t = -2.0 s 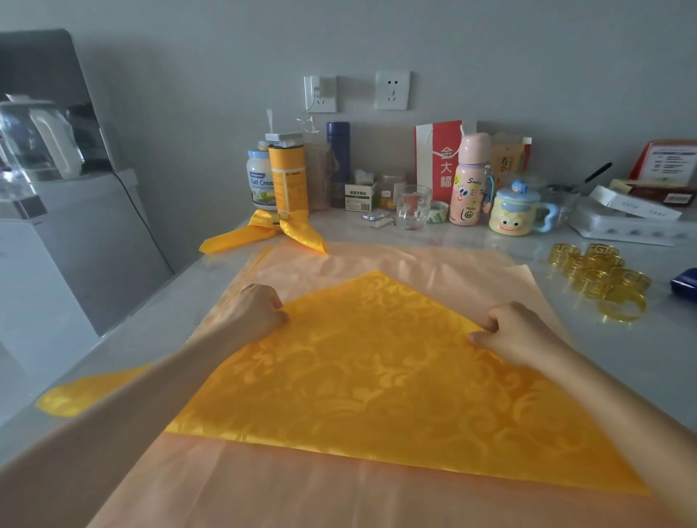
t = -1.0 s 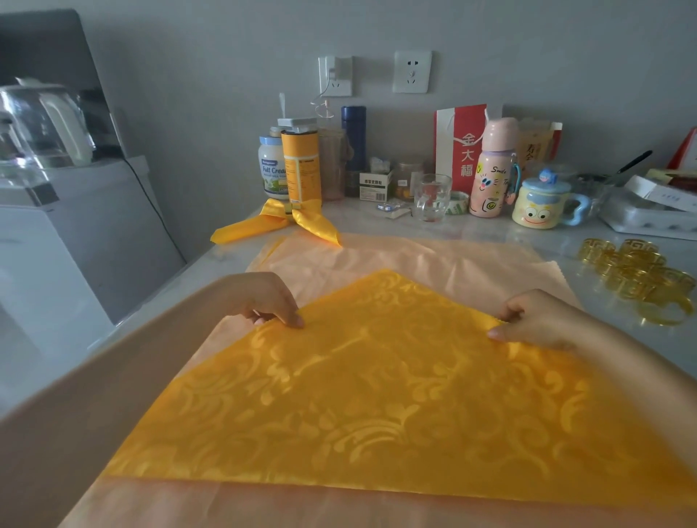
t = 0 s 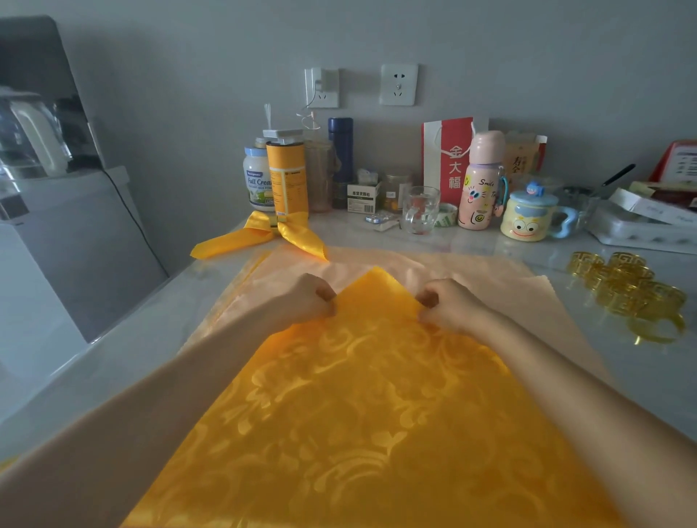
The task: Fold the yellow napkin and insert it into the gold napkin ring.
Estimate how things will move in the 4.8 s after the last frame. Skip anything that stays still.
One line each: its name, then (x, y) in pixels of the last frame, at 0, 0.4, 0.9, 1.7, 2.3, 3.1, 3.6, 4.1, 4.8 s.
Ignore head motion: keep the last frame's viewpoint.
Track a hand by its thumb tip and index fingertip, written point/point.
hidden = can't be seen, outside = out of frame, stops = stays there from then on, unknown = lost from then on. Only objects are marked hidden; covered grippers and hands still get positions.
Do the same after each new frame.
yellow patterned napkin: (376, 414) (376, 412) (380, 423) (376, 419) (369, 428) (378, 429) (370, 426) (368, 427) (381, 436)
left hand: (332, 308)/(337, 299) (340, 301)/(344, 295) (366, 319)/(349, 313) (354, 314)/(351, 306) (335, 331)/(339, 317) (359, 334)/(352, 321) (327, 333)/(332, 325) (338, 358)/(329, 341) (322, 368)/(331, 352)
right hand: (418, 317)/(416, 312) (413, 303)/(403, 302) (406, 312)/(422, 324) (385, 319)/(387, 309) (411, 325)/(399, 324) (395, 335)/(398, 329) (409, 343)/(411, 336) (410, 365)/(413, 363) (451, 387)/(438, 379)

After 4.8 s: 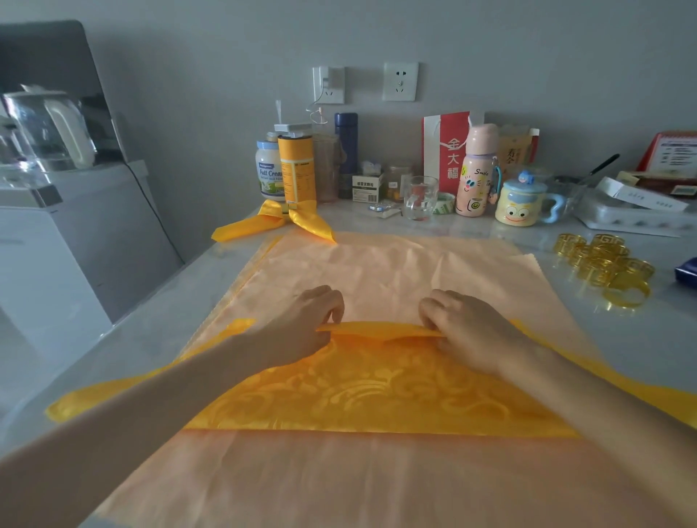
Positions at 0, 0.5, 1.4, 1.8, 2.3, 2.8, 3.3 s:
yellow patterned napkin: (383, 379) (384, 385) (346, 378) (363, 384) (387, 387) (405, 383) (395, 380)
left hand: (334, 324)/(341, 312) (371, 324)/(373, 313) (421, 394)/(383, 353) (153, 428)/(127, 388) (386, 339)/(375, 311) (388, 348)/(373, 312) (338, 346)/(352, 322)
right hand: (443, 339)/(431, 331) (392, 319)/(413, 334) (383, 331)/(395, 333) (382, 333)/(400, 344) (384, 332)/(395, 334) (563, 311)/(562, 321) (434, 357)/(427, 328)

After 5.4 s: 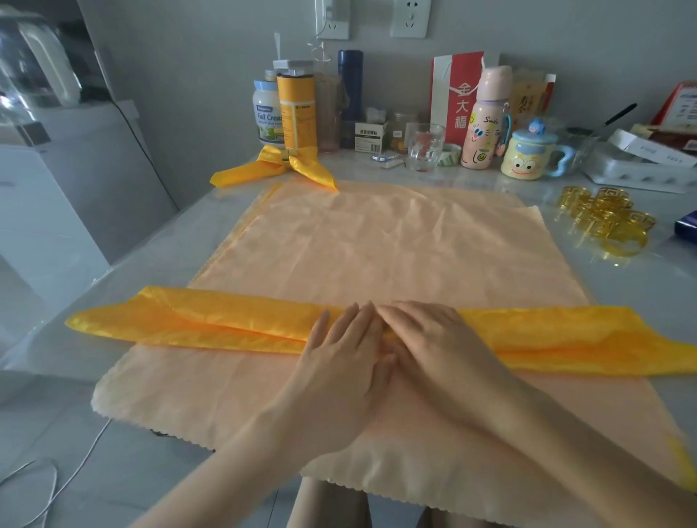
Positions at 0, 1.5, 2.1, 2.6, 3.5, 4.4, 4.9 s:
yellow patterned napkin: (381, 332) (335, 336) (337, 339) (371, 341) (363, 338) (419, 276) (423, 278)
left hand: (387, 334)/(374, 307) (244, 335)/(251, 287) (139, 356)/(163, 344) (363, 303)/(357, 288) (356, 328)/(361, 302) (386, 276)/(415, 248) (384, 283)/(423, 249)
right hand: (387, 344)/(380, 327) (368, 345)/(353, 293) (369, 351)/(350, 293) (358, 362)/(349, 298) (356, 362)/(359, 293) (463, 252)/(484, 257) (476, 275)/(485, 249)

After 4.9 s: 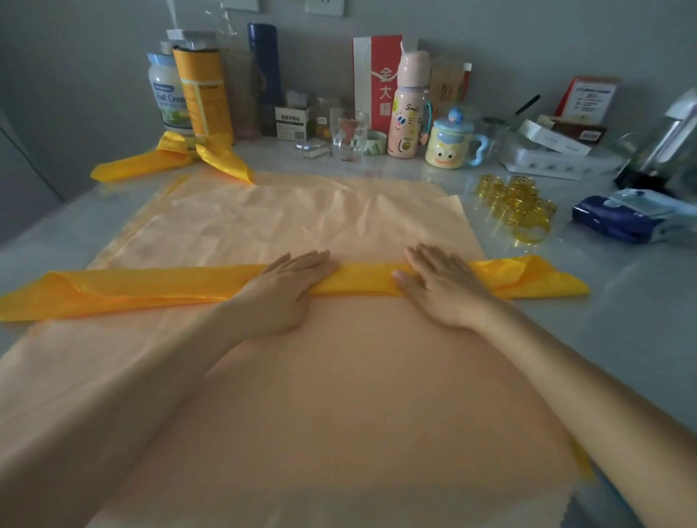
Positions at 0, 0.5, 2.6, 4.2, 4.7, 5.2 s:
yellow patterned napkin: (343, 279) (337, 279) (296, 307) (241, 301) (262, 312) (282, 322)
left hand: (300, 288)/(340, 248) (289, 286)/(321, 275) (315, 295)/(312, 288) unknown
right hand: (396, 272)/(406, 243) (442, 282)/(433, 250) (351, 252)/(352, 268) (279, 287)/(293, 275) unknown

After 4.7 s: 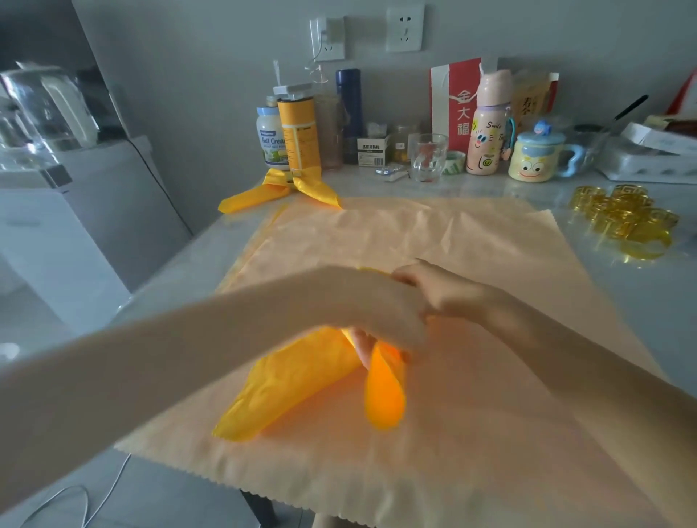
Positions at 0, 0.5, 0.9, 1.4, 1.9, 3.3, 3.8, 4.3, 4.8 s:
yellow patterned napkin: (358, 322) (377, 333) (379, 322) (393, 315) (413, 320) (401, 309) (420, 310) (405, 312) (400, 305)

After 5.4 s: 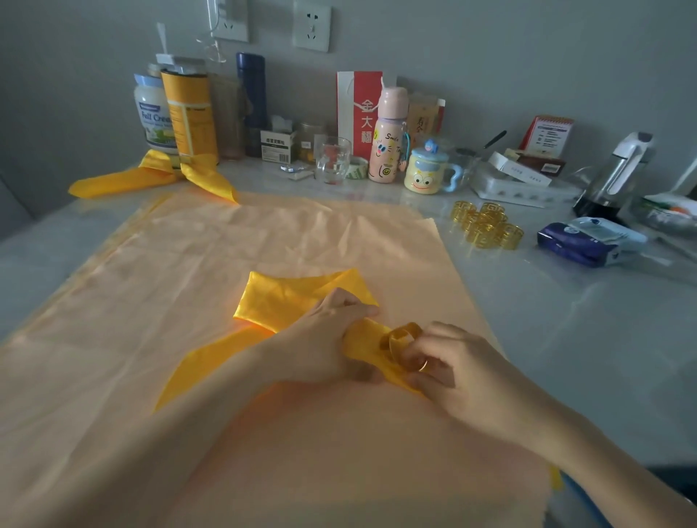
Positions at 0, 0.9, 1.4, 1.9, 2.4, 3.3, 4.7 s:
yellow patterned napkin: (292, 310) (296, 314) (284, 310) (290, 306) (288, 305) (308, 337) (315, 321)
gold napkin ring: (404, 345) (441, 330) (425, 309) (382, 311) (366, 314) (305, 316) (291, 302)
left hand: (383, 376)/(390, 306) (393, 317)/(384, 315) (368, 296)/(369, 299) (380, 325)/(382, 292) (377, 339)/(392, 293) (329, 344)/(344, 304) (323, 335)/(330, 292)
right hand: (401, 379)/(398, 376) (422, 354)/(423, 308) (411, 332)/(426, 292) (373, 334)/(393, 293) (376, 334)/(387, 304) (337, 319)/(341, 306) (325, 327)/(329, 327)

